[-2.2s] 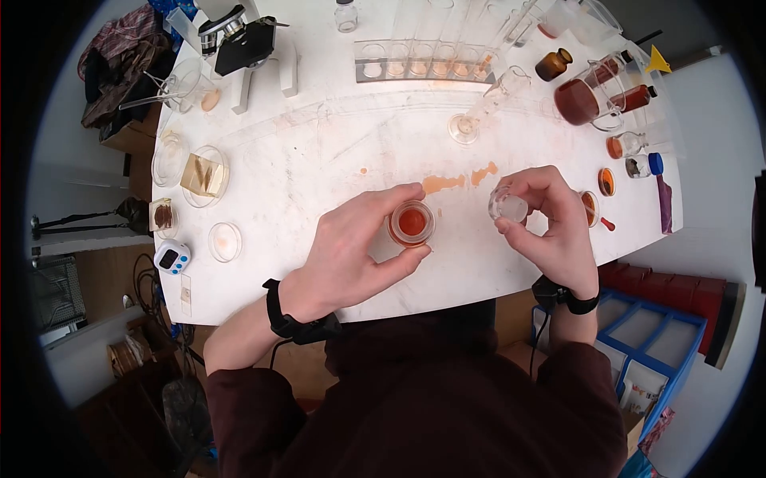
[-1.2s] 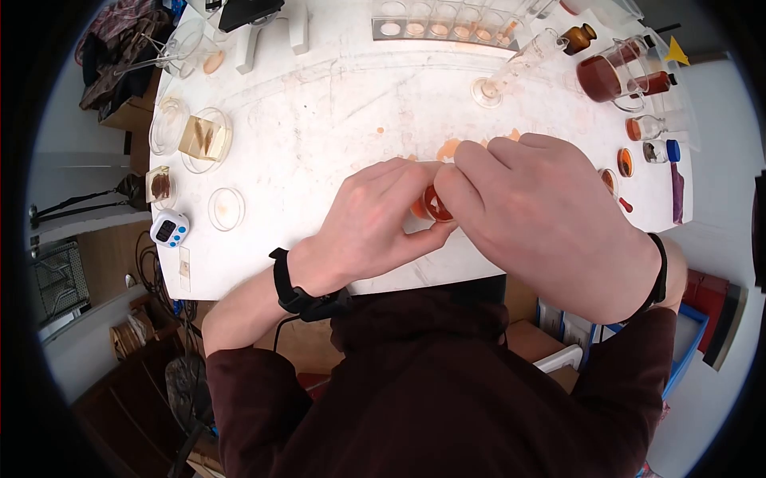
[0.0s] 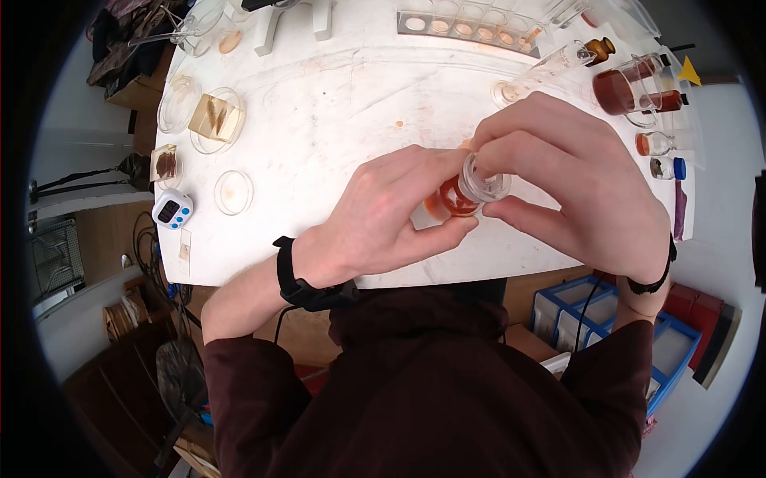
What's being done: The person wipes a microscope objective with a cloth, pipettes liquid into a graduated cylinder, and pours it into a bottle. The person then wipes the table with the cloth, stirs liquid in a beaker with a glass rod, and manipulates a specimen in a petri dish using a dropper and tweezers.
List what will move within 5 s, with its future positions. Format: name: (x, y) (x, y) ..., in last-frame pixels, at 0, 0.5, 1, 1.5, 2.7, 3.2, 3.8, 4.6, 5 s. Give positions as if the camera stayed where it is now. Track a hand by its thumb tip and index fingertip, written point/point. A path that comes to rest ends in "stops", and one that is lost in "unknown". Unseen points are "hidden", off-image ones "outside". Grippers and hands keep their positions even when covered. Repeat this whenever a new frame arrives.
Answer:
glass bottle of orange-red liquid: (455, 197) (444, 188) (447, 180) (450, 188) (458, 190) (438, 170) (436, 167) (623, 85) (633, 113)
clear glass stopper: (486, 178) (474, 146) (478, 148) (485, 160) (485, 165) (482, 161) (485, 164) (657, 82) (659, 110)
left hand: (462, 221)/(469, 170) (459, 207)/(455, 139) (463, 204)/(454, 133) (466, 212)/(461, 149) (467, 216)/(465, 155) (462, 200)/(462, 135) (454, 202)/(459, 127) (460, 210)/(490, 138) (462, 208)/(487, 175)
right hand: (510, 206)/(482, 169) (466, 185)/(475, 147) (470, 181)/(482, 135) (473, 197)/(487, 143) (466, 201)/(490, 175) (474, 189)/(489, 140) (481, 206)/(504, 174) (653, 90)/(668, 86) (660, 115)/(662, 91)

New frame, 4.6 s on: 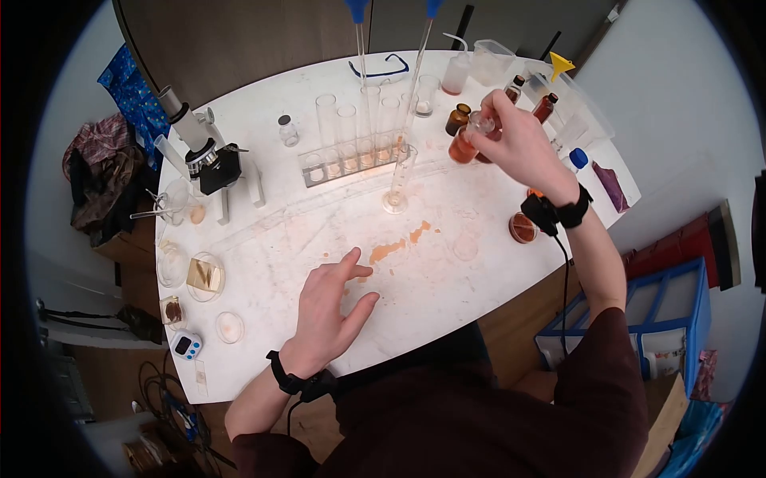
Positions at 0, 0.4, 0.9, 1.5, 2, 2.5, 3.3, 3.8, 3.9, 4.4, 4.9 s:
glass bottle of orange-red liquid: (466, 143) (494, 153) (573, 125) (525, 136) stops
clear glass stopper: (481, 123) (506, 138) (586, 109) hidden hidden (532, 130) stops
purple cloth: (612, 186) (612, 186) (612, 186) (612, 186) (612, 186) (612, 186) (609, 183) (626, 217) (603, 228) (443, 210) (423, 231)
left hand: (369, 296)/(357, 247) (370, 294)/(372, 268) (371, 293)/(376, 274) (375, 295)/(380, 280) (376, 295)/(381, 279) (376, 295)/(382, 278) (399, 344)/(401, 328) (419, 335)/(424, 319) (417, 339)/(424, 322) (318, 348)/(314, 333) (321, 348)/(317, 336)
right hand: (474, 136)/(488, 120) (503, 144)/(500, 121) (578, 116)/(582, 102) (534, 128)/(536, 119) (529, 134)/(532, 126) (596, 105)/(600, 110) (614, 202)/(615, 199) (660, 213)/(651, 210) (647, 225)/(636, 221) (492, 249)/(492, 236) (444, 260)/(429, 233)

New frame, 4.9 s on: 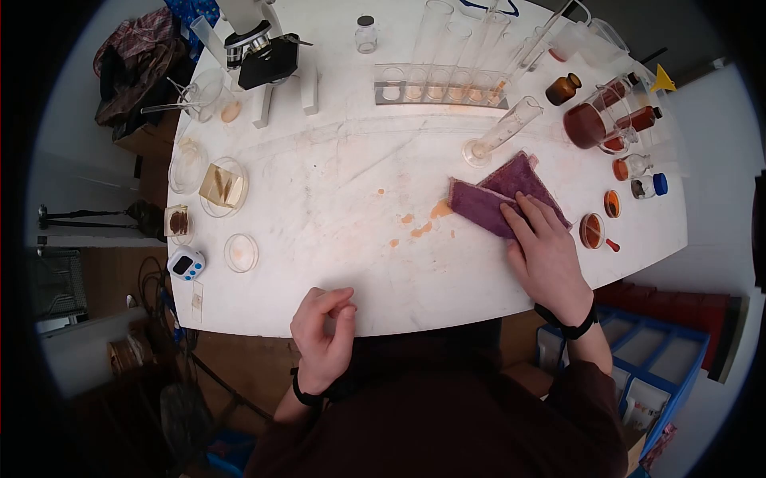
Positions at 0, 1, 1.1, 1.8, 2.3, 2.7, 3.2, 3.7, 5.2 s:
purple cloth: (505, 201) (418, 221) (457, 221) (355, 191) (428, 223) (639, 245) (672, 208) stops
left hand: (348, 305)/(347, 292) (344, 307)/(343, 294) (345, 307)/(344, 294) (347, 305)/(348, 293) (347, 305)/(349, 292) (355, 302)/(357, 291) (361, 300)/(360, 290) (411, 335)/(420, 321) unknown
right hand: (516, 242)/(511, 206) (440, 265)/(417, 235) (472, 265)/(454, 234) (363, 241)/(337, 208) (448, 276)/(433, 255) (659, 268)/(671, 241) (686, 202)/(695, 200) (712, 244)/(703, 209) (729, 225)/(697, 289)

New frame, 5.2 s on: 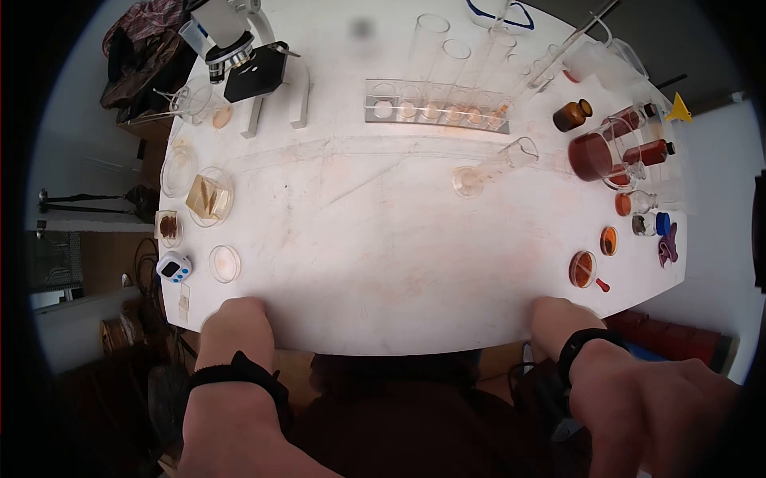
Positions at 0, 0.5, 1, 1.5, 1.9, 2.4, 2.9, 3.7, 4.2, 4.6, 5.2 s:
right hand: outside (641, 475)/outside (582, 371)/(565, 382) (554, 361)/(540, 369) (540, 359)/(532, 366) (508, 371)/(504, 374) outside (445, 395)/(425, 381) (453, 357)/(439, 342) (454, 353)/(440, 341) (455, 350)/(441, 340)

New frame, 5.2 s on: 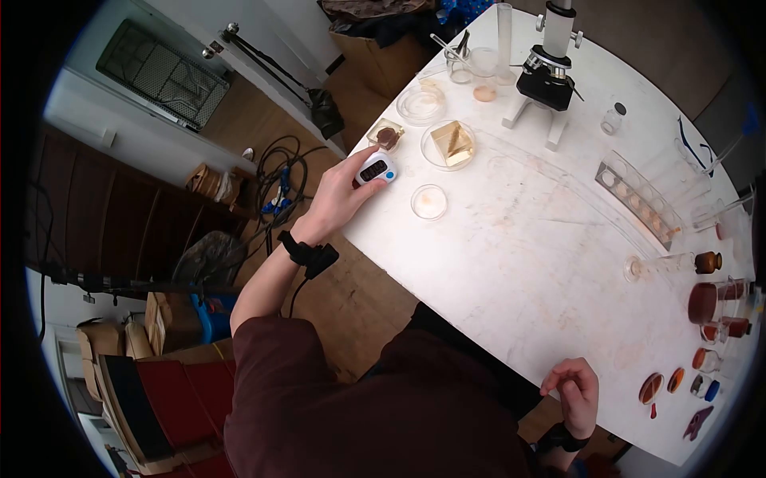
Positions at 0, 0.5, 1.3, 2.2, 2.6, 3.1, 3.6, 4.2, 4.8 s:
left hand: (385, 184)/(377, 150) (367, 189)/(380, 149) (362, 187)/(385, 152) (363, 185)/(385, 155) (363, 185)/(385, 153) (361, 186)/(383, 154) (360, 185)/(383, 155) (362, 186)/(384, 154) (382, 186)/(389, 157)

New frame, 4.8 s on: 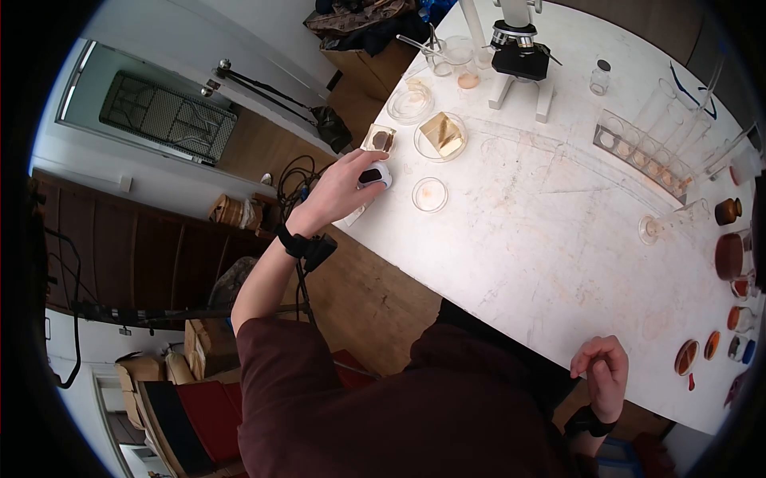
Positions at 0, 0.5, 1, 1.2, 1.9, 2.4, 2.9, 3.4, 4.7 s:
left hand: (381, 187)/(384, 159) (383, 184)/(383, 156) (387, 185)/(373, 152) (385, 184)/(374, 158) (386, 188)/(379, 156) (385, 189)/(377, 156) (445, 230)/(466, 200) (588, 266)/(613, 262) (591, 303)/(608, 290)
right hand: (599, 363)/(587, 353) (600, 364)/(586, 353) (601, 363)/(586, 352) (600, 362)/(586, 352) (599, 362)/(585, 351) (597, 363)/(585, 352) (592, 359)/(582, 350) (589, 361)/(577, 350) (606, 347)/(592, 337)

